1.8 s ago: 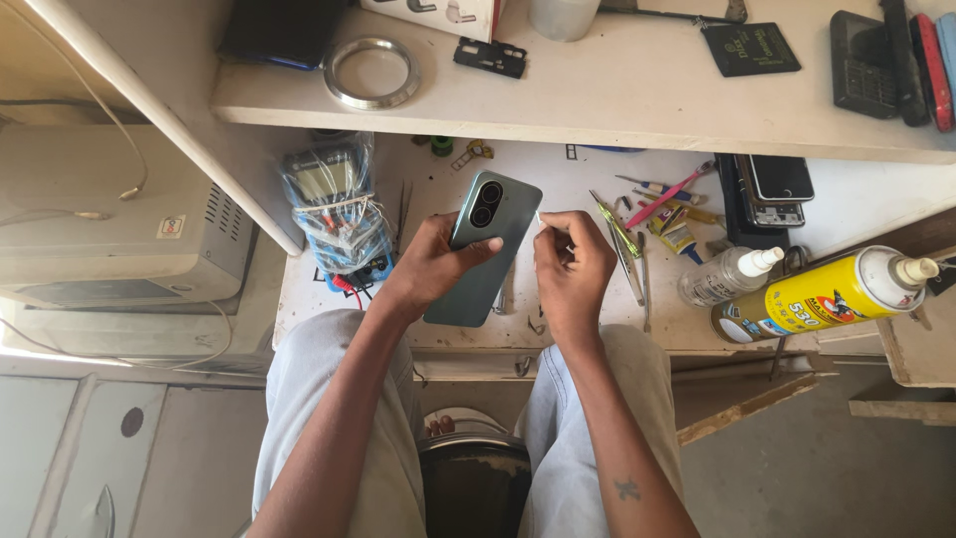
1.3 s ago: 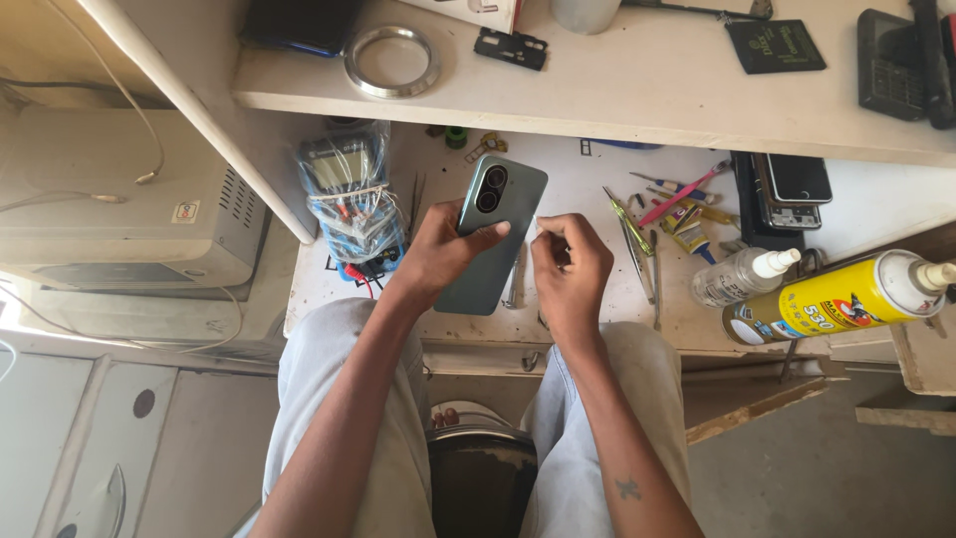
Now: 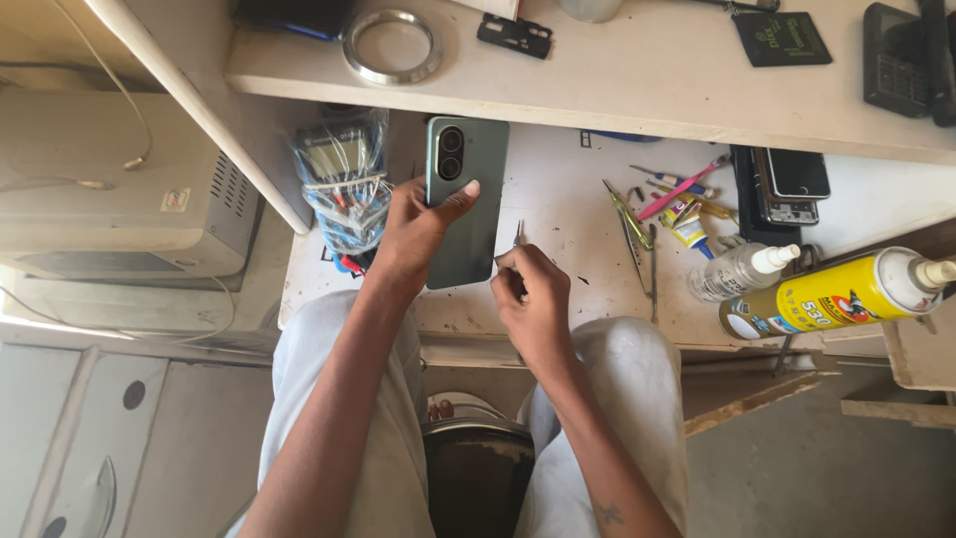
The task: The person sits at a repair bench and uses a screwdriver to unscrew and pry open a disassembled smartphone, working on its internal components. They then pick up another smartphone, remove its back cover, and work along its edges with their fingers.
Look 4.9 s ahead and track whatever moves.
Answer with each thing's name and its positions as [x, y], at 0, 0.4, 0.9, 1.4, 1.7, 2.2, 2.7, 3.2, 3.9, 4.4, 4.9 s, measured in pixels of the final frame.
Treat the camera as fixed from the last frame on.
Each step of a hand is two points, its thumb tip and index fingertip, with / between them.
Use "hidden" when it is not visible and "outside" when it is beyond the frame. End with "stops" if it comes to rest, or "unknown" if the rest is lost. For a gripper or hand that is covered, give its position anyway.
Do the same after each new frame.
teal smartphone: [465, 203] [467, 209] [466, 217] [461, 207] [464, 210] [466, 207] [460, 204] [430, 195] [461, 246] [475, 258] [487, 237]
small thin pry blade: [497, 259] [501, 276] [502, 287] [508, 283] [509, 284] [517, 276] [519, 271] [495, 291] hidden hidden hidden
silver precision screwdriver: [520, 239] [520, 239] [520, 239] [520, 239] [520, 239] [520, 239] [520, 239] [520, 239] [542, 255] [588, 222] [588, 222]
left hand: [476, 188]/[473, 201] [476, 190]/[476, 199] [475, 197]/[476, 206] [463, 187]/[471, 182] [468, 189]/[477, 184] [470, 186]/[481, 182] [467, 178]/[486, 171] [434, 159]/[453, 150] [464, 229]/[454, 220] [462, 256]/[419, 216] [478, 219]/[476, 226]
right hand: [500, 271]/[504, 266] [504, 285]/[509, 282] [506, 295]/[509, 292] [519, 289]/[511, 287] [522, 288]/[515, 288] [523, 281]/[517, 276] [521, 280]/[521, 268] [501, 297]/[501, 291] [541, 287]/[537, 285] [542, 293]/[538, 289] [550, 267]/[543, 261]

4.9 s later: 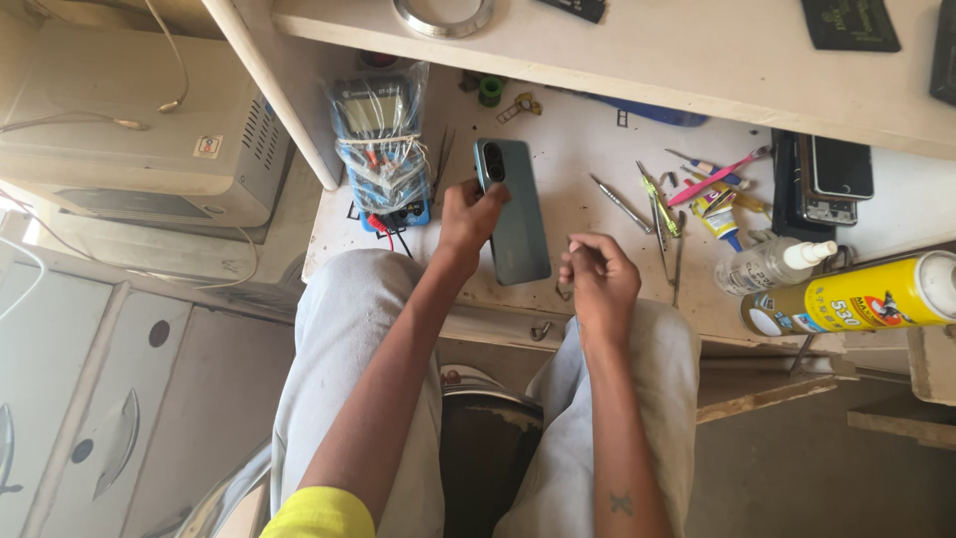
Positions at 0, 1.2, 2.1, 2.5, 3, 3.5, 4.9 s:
teal smartphone: [512, 211] [543, 229] [540, 233] [533, 224] [525, 219] [520, 199] [503, 201]
small thin pry blade: hidden [604, 190] [598, 197] [574, 214] [558, 234] [558, 239] [541, 281]
left hand: [505, 192]/[502, 200] [552, 225]/[558, 198] [559, 228]/[558, 204] [548, 209]/[551, 187] [535, 200]/[545, 175] [531, 181]/[539, 150] [514, 180]/[528, 153]
right hand: [575, 246]/[568, 240] [606, 206]/[608, 189] [597, 210]/[601, 193] [576, 230]/[576, 219] [557, 250]/[557, 242] [558, 249]/[563, 244] [546, 289]/[540, 293]

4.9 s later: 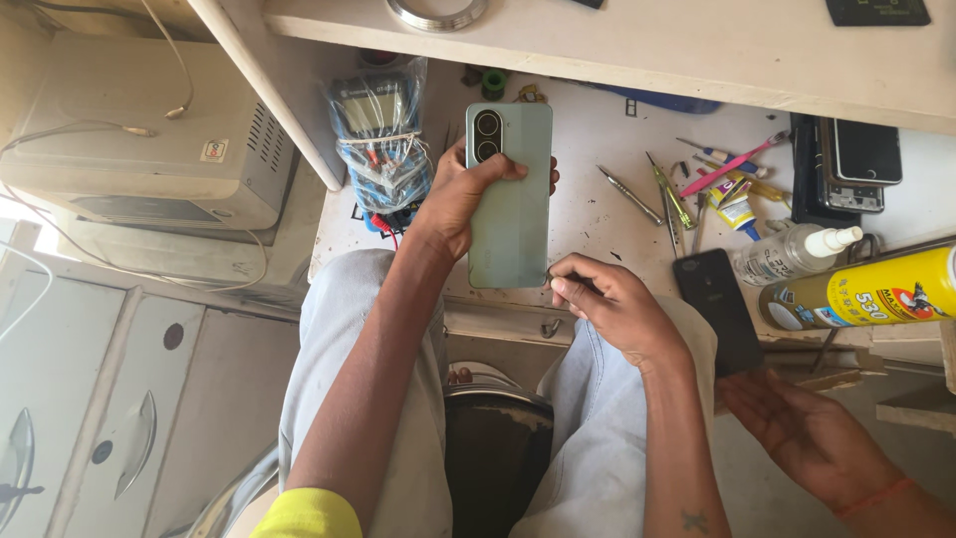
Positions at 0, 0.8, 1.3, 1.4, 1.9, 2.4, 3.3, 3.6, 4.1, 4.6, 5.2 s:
teal smartphone: [508, 196] [503, 183] [520, 197] [528, 207] [535, 219] [533, 222] [523, 235] [521, 238] [513, 219] [513, 228] [502, 227]
small thin pry blade: [550, 276] [564, 259] [538, 220] [531, 209] [531, 178] [517, 183] [515, 226] [512, 243] [513, 255] [510, 258] [505, 274]
left hand: [519, 174]/[532, 146] [502, 151]/[522, 126] [473, 109]/[538, 113] [491, 121]/[549, 120] [512, 126]/[576, 130] [522, 135]/[584, 129] [515, 154]/[562, 156] [506, 156]/[552, 157] [479, 128]/[531, 143] [505, 143]/[532, 168] [486, 143]/[518, 169]
right hand: [555, 285]/[549, 289] [577, 263]/[570, 269] [542, 236]/[544, 217] [534, 226]/[538, 203] [535, 190]/[536, 195] [521, 192]/[524, 197] [515, 232]/[524, 235] [512, 251]/[521, 251] [514, 258]/[521, 259] [511, 262]/[522, 270] [507, 278]/[520, 286]

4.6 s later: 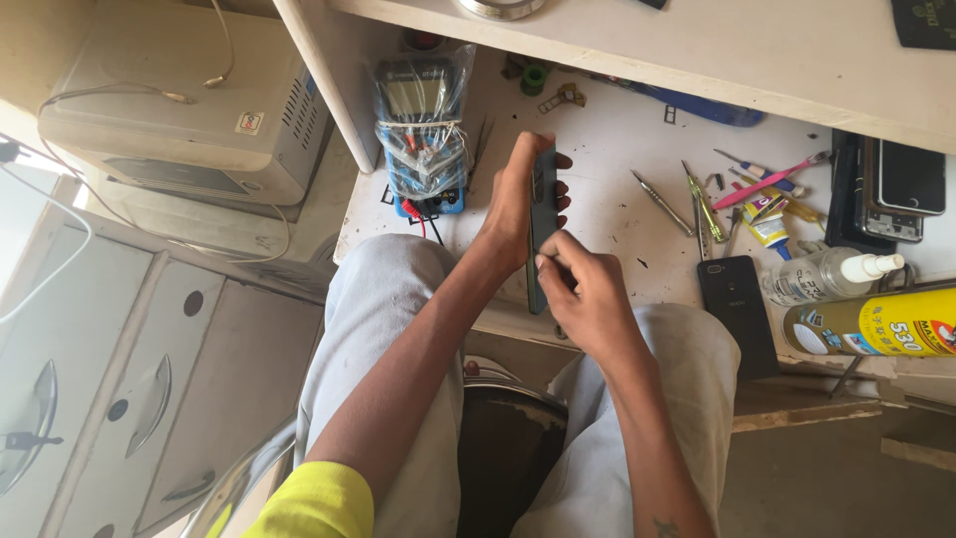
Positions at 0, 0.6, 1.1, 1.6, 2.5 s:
left hand: [544, 139]/[567, 168] [525, 138]/[552, 167] [530, 131]/[555, 160] [543, 132]/[574, 166] [541, 131]/[566, 163]
right hand: [539, 260]/[549, 268] [533, 275]/[545, 285] [532, 268]/[540, 279] [537, 263]/[543, 275] [527, 281]/[536, 288]

